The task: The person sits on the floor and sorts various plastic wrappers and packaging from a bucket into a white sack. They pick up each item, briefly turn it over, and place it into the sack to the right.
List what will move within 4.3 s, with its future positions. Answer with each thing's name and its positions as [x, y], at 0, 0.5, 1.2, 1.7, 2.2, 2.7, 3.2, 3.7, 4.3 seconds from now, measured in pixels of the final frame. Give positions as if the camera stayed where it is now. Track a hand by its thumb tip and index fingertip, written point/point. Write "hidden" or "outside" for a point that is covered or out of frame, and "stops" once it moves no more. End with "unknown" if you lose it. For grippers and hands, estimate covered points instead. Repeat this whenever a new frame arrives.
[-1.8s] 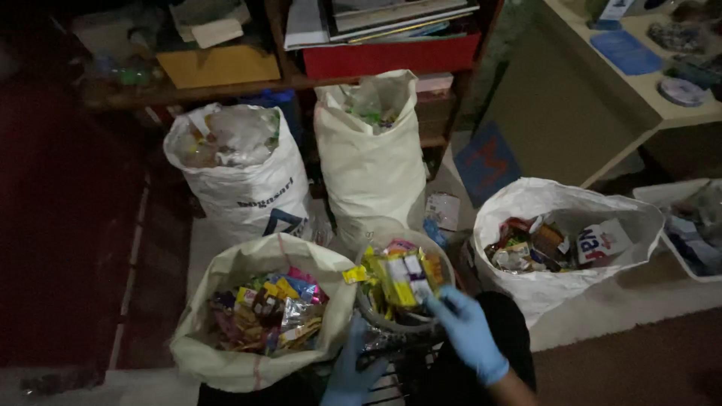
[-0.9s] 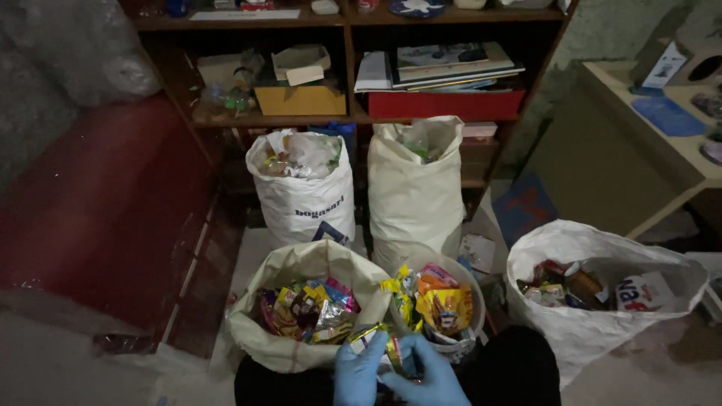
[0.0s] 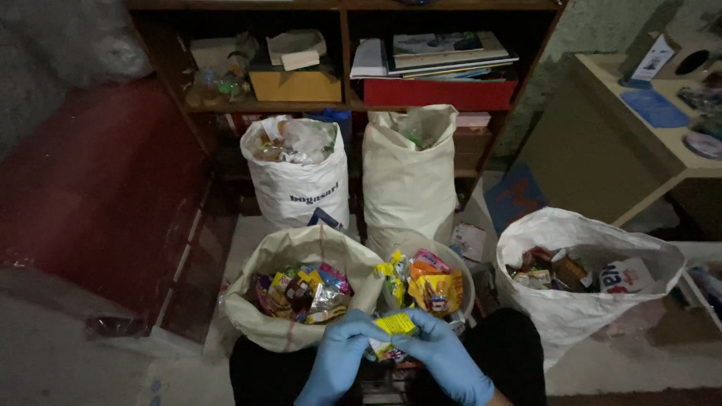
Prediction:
small yellow and white wrapper: [389, 333] [394, 340] [394, 328] [387, 321] [392, 322] [392, 322] [438, 319] [615, 280] [563, 288]
left hand: [378, 335]/[387, 339] [387, 340]/[391, 332] [393, 332]/[392, 322] [389, 322]/[393, 311] [387, 322]/[394, 323] [389, 320]/[392, 320] [430, 328]/[429, 312] [402, 401]/[403, 373] [392, 390]/[396, 361]
right hand: [390, 338]/[386, 320] [396, 339]/[400, 335] [397, 328]/[401, 329] [401, 310]/[409, 327] [398, 325]/[391, 314] [397, 317]/[399, 322] [459, 312]/[456, 312] [638, 296]/[632, 281] [602, 302]/[600, 270]

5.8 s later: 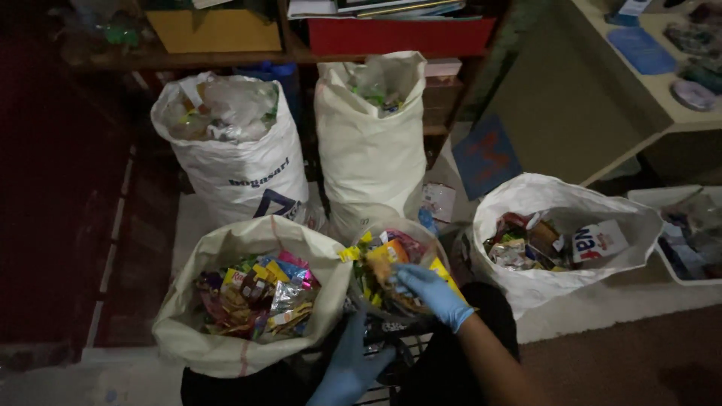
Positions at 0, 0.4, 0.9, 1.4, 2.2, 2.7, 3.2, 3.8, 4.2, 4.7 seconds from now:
large yellow biscuit bag: [406, 276] [407, 282] [387, 296] [350, 334] [361, 386] [350, 346] [353, 360] [353, 399] [349, 367] [327, 381]
left hand: [392, 350]/[367, 305] [389, 296]/[371, 284] [335, 315]/[334, 302] [267, 311]/[259, 307] [259, 398]/[275, 391] [271, 361]/[262, 312] [278, 371]/[279, 341] outside [255, 382]/[248, 325] [297, 355]/[307, 326]
right hand: [401, 276]/[392, 267] [428, 332]/[420, 316] [397, 354]/[395, 339] [394, 298]/[391, 294] [463, 330]/[432, 324] [431, 320]/[425, 257] [419, 315]/[412, 291] [478, 342]/[442, 339] [429, 340]/[421, 277] [335, 405]/[318, 364]

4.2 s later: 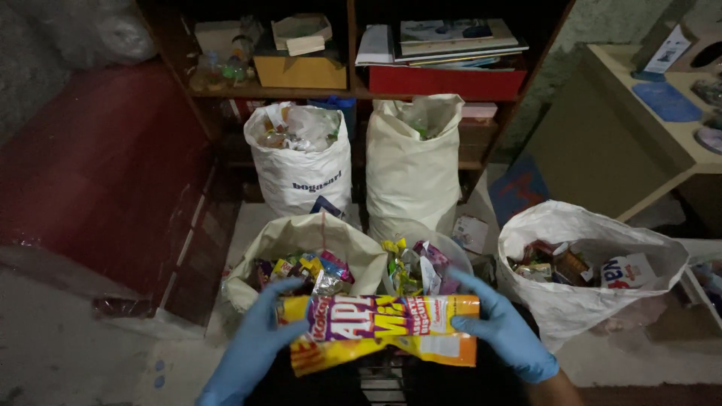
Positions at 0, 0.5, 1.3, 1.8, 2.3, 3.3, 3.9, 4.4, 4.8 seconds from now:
large yellow biscuit bag: [381, 327] [364, 328] [379, 300] [393, 297] [400, 295] [396, 309] [387, 311] [378, 331] [384, 320]
left hand: [309, 320]/[306, 281] [343, 302]/[353, 282] [372, 322]/[373, 307] [378, 334]/[380, 311] [390, 346]/[388, 323] [395, 360]/[395, 345] [372, 337]/[388, 326] [368, 317]/[361, 303] [390, 332]/[376, 295]
right hand: [451, 320]/[449, 271] [367, 354]/[356, 321] [384, 309]/[382, 294] [388, 303]/[387, 283] [393, 288]/[405, 266] [404, 262]/[392, 260] [372, 315]/[364, 303] [385, 350]/[389, 275] [381, 318]/[377, 297]

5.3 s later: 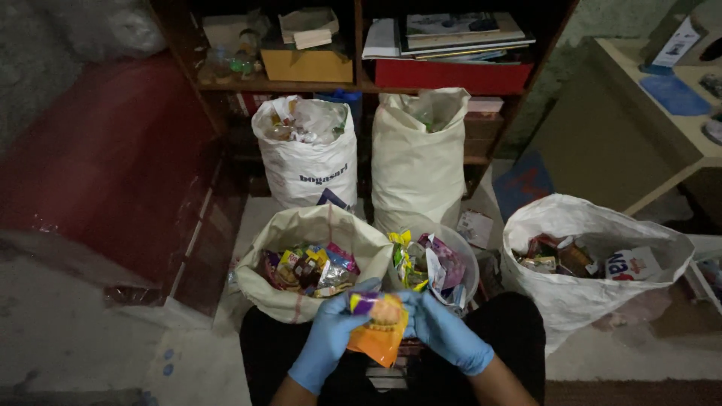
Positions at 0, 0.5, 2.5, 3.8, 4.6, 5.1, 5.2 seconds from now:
large yellow biscuit bag: [378, 324] [387, 331] [552, 258] hidden [527, 260] stops
white and blue Float wrapper: [437, 272] [437, 272] [437, 272] [437, 272] [444, 269] [404, 275] [392, 278]
left hand: [376, 316]/[377, 284] [383, 317]/[386, 312] unknown
right hand: [425, 293]/[391, 301] [394, 338]/[388, 307] [508, 279]/[521, 288] [534, 251]/[546, 244] [454, 279]/[458, 286] [437, 280]/[421, 270] [420, 297]/[411, 282]

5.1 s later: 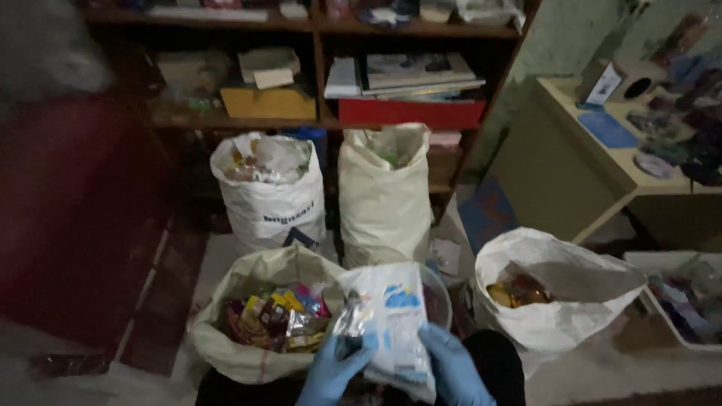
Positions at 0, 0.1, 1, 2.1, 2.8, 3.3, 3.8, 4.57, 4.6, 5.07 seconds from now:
white and blue Float wrapper: [386, 321] [373, 324] [379, 390] [354, 359] [361, 361] [360, 360] [372, 377] [371, 368] [372, 368] [362, 375]
left hand: [369, 346]/[354, 316] [365, 350]/[364, 340] [355, 382]/[360, 355] [354, 366]/[356, 360] [367, 368]/[358, 335] [361, 378]/[321, 314] [361, 379]/[371, 346] [373, 398]/[331, 350] [373, 397]/[335, 348] [358, 385]/[357, 356]
right hand: [420, 326]/[403, 315] [404, 346]/[393, 328] [407, 356]/[397, 353] [348, 395]/[354, 323] [359, 362]/[356, 345] [369, 355]/[365, 335] [364, 378]/[363, 337] [361, 356]/[360, 342] [363, 357]/[361, 344] [366, 378]/[360, 353]

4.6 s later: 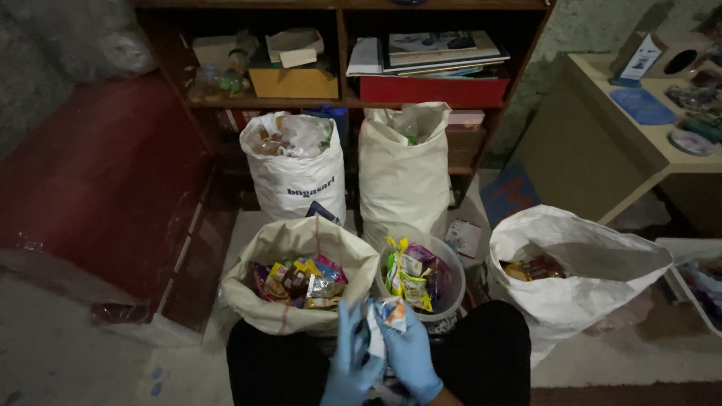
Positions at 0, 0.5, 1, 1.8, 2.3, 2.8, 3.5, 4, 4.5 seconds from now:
white and blue Float wrapper: [384, 327] [373, 330] [377, 352] [531, 301] [556, 255] [547, 271] [547, 271] hidden hidden
yellow and green wrapper: [414, 289] [414, 289] [414, 289] [414, 289] [414, 289] [414, 289] [432, 286] [370, 323] [372, 328]
left hand: [384, 353]/[350, 308] [369, 339]/[369, 314] [368, 345]/[374, 348] unknown
right hand: [375, 316]/[374, 305] [377, 332]/[372, 311] [384, 339]/[374, 325] [539, 305]/[538, 303] [562, 281]/[562, 262] [457, 285]/[460, 276] [450, 299]/[447, 301] [389, 325]/[384, 313] [395, 319]/[394, 308]

